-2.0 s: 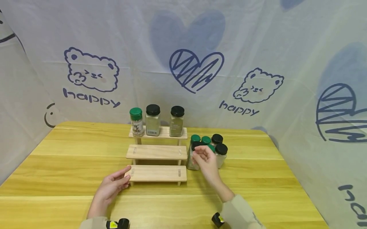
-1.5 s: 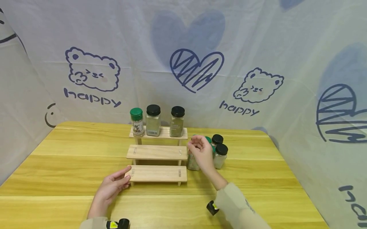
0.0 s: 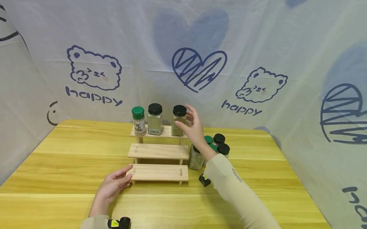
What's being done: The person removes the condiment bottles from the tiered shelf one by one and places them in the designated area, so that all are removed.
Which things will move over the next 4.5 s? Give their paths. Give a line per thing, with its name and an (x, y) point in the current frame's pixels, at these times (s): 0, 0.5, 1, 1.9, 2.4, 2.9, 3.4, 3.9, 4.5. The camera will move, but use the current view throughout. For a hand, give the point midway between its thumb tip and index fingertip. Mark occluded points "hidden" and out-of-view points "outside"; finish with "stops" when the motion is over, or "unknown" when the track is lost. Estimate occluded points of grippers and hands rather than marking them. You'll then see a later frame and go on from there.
black-capped jar of brown spice: (179, 121) (179, 121) (182, 121) (187, 128) (191, 137) (194, 146) (197, 154) (200, 163) (200, 169)
right hand: (181, 113) (181, 114) (183, 114) (190, 121) (194, 129) (197, 139) (201, 148) (202, 157) (202, 163)

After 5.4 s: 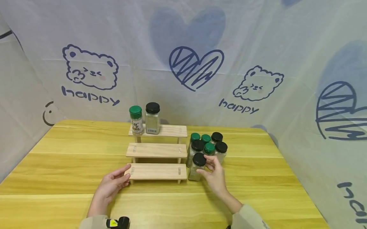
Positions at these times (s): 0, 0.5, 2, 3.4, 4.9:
black-capped jar of brown spice: (197, 167) (196, 166) (194, 159) stops
right hand: (198, 161) (197, 160) (200, 166) (180, 165) (162, 136)

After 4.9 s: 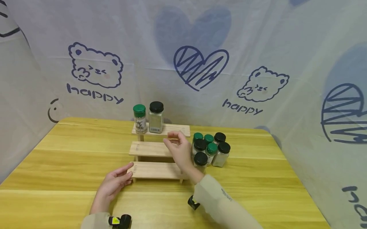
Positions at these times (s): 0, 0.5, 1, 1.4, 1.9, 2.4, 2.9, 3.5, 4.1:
black-capped jar of pale powder: (156, 117) (156, 117) (156, 117) (156, 117) (156, 117) (157, 117) (157, 118) (163, 120) (172, 124)
right hand: (165, 135) (162, 124) (162, 118) (161, 118) (160, 118) (160, 118) (160, 118) (166, 121) (173, 125)

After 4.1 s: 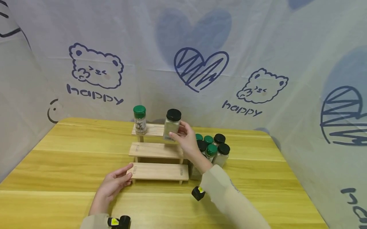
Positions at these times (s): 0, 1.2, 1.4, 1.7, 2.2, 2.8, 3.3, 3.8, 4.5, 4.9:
black-capped jar of pale powder: (172, 125) (185, 145) (187, 148) (191, 155) (199, 167) (210, 174) (218, 170) (215, 168) (212, 166) (212, 166)
right hand: (173, 126) (185, 145) (187, 148) (191, 155) (198, 164) (208, 171) (216, 168) (213, 166) (210, 166) (208, 165)

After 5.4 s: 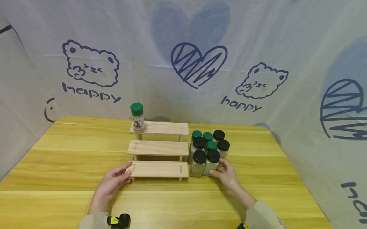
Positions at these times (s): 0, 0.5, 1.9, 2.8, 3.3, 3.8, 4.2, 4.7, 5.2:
right hand: (210, 163) (213, 165) (190, 171) (164, 150) (157, 137) (153, 127) (147, 122) (143, 116) (139, 118)

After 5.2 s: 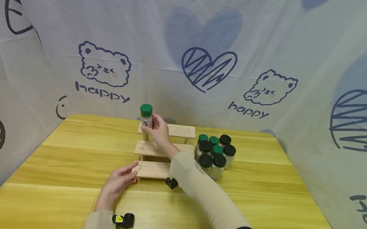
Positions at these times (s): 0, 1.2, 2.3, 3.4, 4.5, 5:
green-capped labeled spice bottle: (147, 119) (159, 127) (179, 148) (205, 169) (234, 176) (231, 169)
right hand: (147, 119) (158, 127) (176, 147) (200, 168) (227, 174) (225, 167)

